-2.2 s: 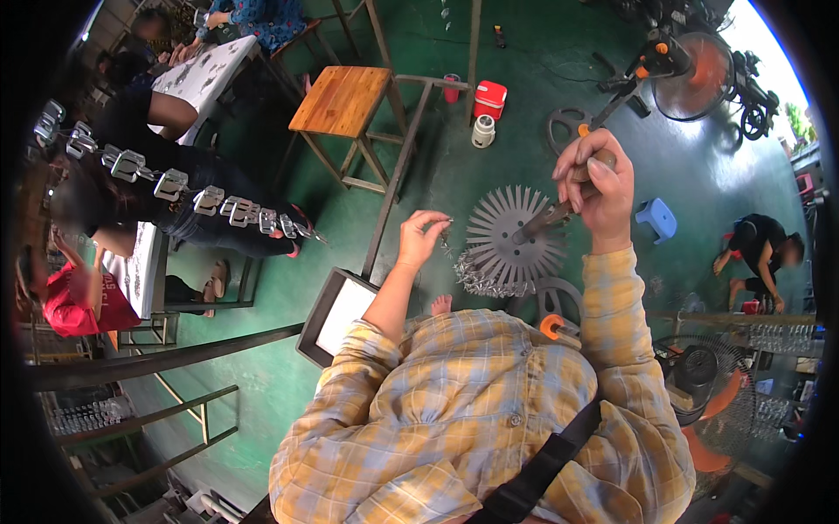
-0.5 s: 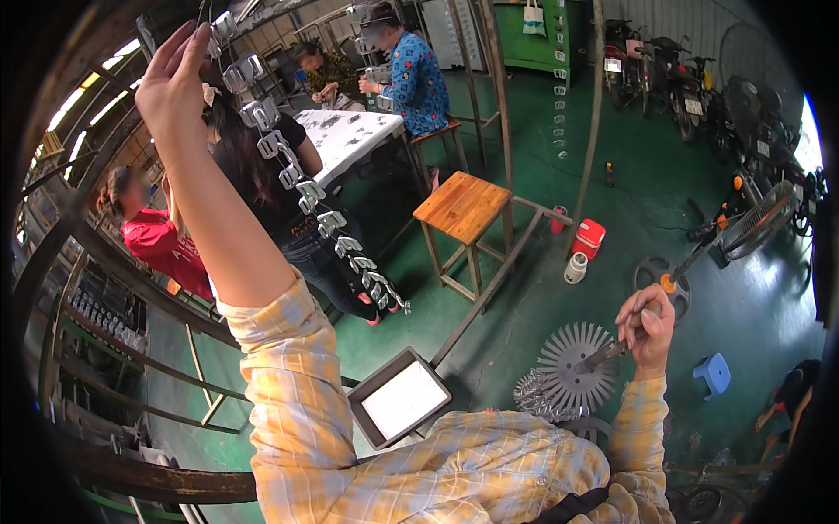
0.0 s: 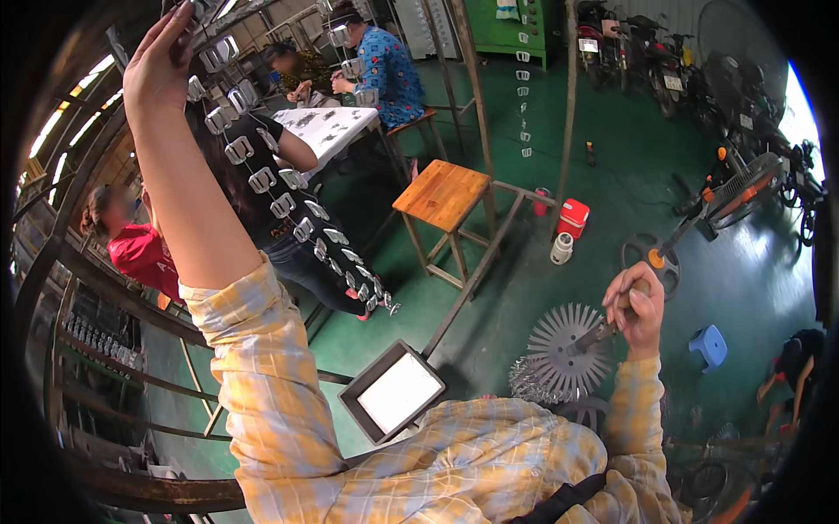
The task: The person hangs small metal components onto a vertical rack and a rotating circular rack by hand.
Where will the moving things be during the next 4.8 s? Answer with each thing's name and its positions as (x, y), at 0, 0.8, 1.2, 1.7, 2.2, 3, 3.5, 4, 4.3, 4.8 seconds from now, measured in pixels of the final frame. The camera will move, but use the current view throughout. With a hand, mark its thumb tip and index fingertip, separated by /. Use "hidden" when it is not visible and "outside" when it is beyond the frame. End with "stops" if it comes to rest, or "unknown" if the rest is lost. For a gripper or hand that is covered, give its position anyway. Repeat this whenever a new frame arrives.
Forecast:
wire string of metal buckles: (302, 210) (454, 252) (505, 338) (513, 372) (519, 375) hidden hidden hidden hidden hidden
wire string of metal buckles: hidden (298, 217) (298, 217) (298, 217) (298, 217) (298, 217) (298, 217) (328, 210) (419, 231) (507, 339)
left hand: (179, 15)/(178, 9) (438, 196)/(435, 183) (504, 321)/(505, 316) (514, 353)/(515, 347) (518, 358)/(520, 351) (167, 101)/(158, 95) (165, 44)/(170, 36) (212, 28)/(219, 21) (376, 149)/(375, 137) (505, 314)/(505, 310)

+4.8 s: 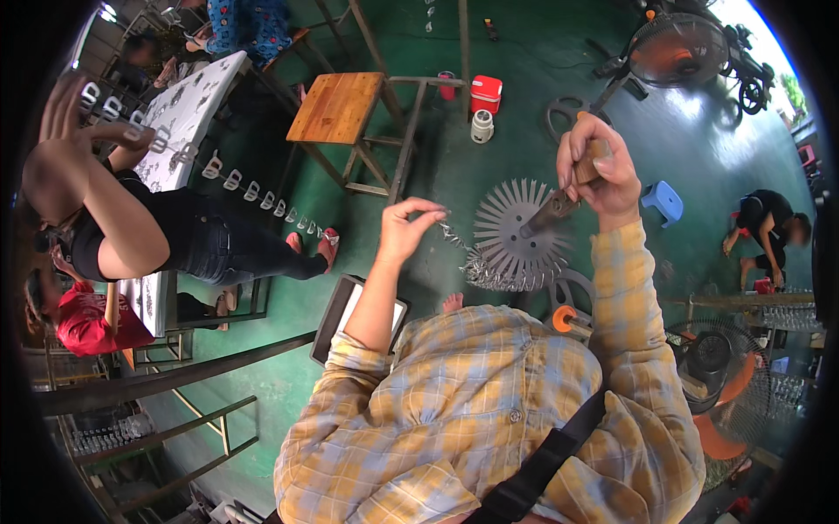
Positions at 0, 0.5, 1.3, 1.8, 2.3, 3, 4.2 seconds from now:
wire string of metal buckles: (452, 236) (476, 263) hidden hidden hidden hidden hidden
wire string of metal buckles: (233, 181) (233, 181) (233, 181) (233, 181) outside (388, 134) (475, 259)
left hand: (441, 215)/(439, 211) (471, 249)/(471, 244) (332, 103)/(332, 96) unknown

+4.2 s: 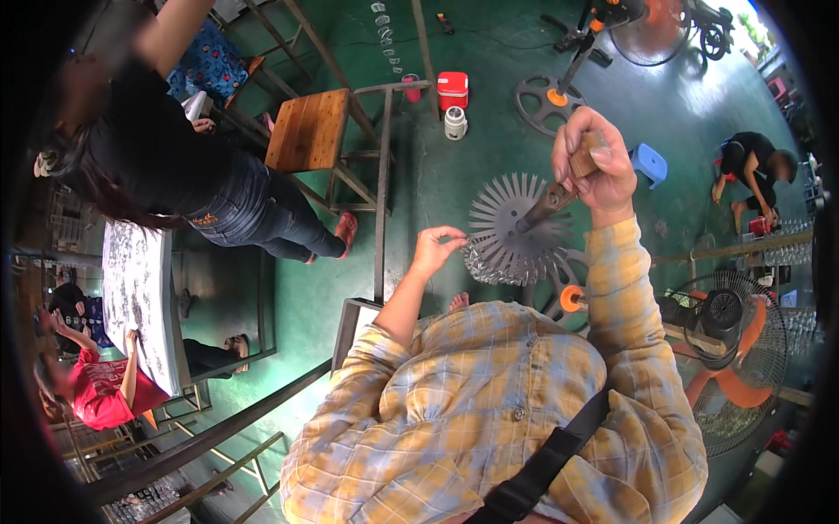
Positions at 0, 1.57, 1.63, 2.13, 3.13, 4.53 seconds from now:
circular spoked rack with handle: (522, 225) (527, 267) (528, 265) (528, 272) (536, 272) (549, 268)
right hand: (605, 151)/(575, 144) (581, 146)/(559, 140) (581, 145)/(558, 139) (575, 136)/(551, 134) (583, 144)/(559, 141) (595, 158)/(571, 151)

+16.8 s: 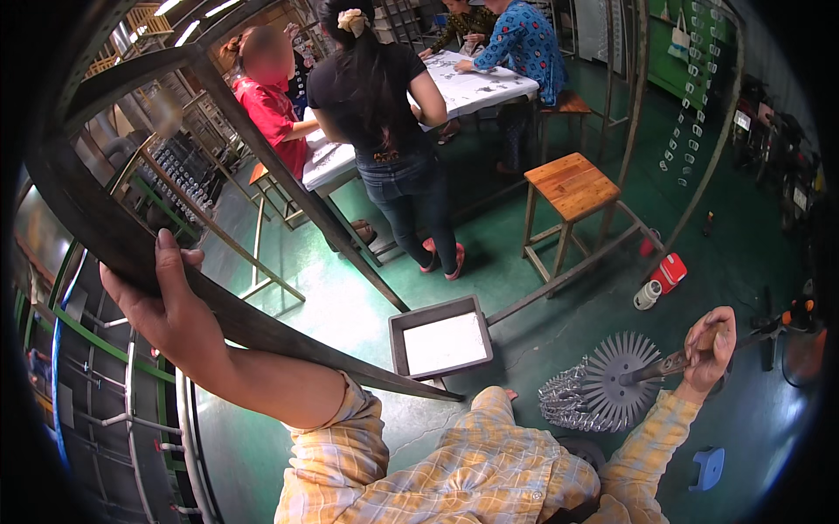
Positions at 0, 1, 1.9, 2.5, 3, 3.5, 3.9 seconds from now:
circular spoked rack with handle: (627, 379) (652, 372) (716, 302) (737, 263) (740, 258) (730, 265) (728, 264)
wire string of metal buckles: hidden hidden (698, 106) (698, 106) (730, 87) (679, 223) (642, 330)
left hand: (160, 235)/(135, 234) (152, 236)/(130, 231) (617, 114)/(615, 107) outside outside (693, 217)/(696, 212) (668, 292)/(672, 289)
right hand: (723, 335)/(712, 320) (721, 301)/(717, 315) (778, 250)/(774, 266) (785, 245)/(781, 260) (780, 242)/(776, 255) (775, 254)/(772, 264) (777, 258)/(774, 270)

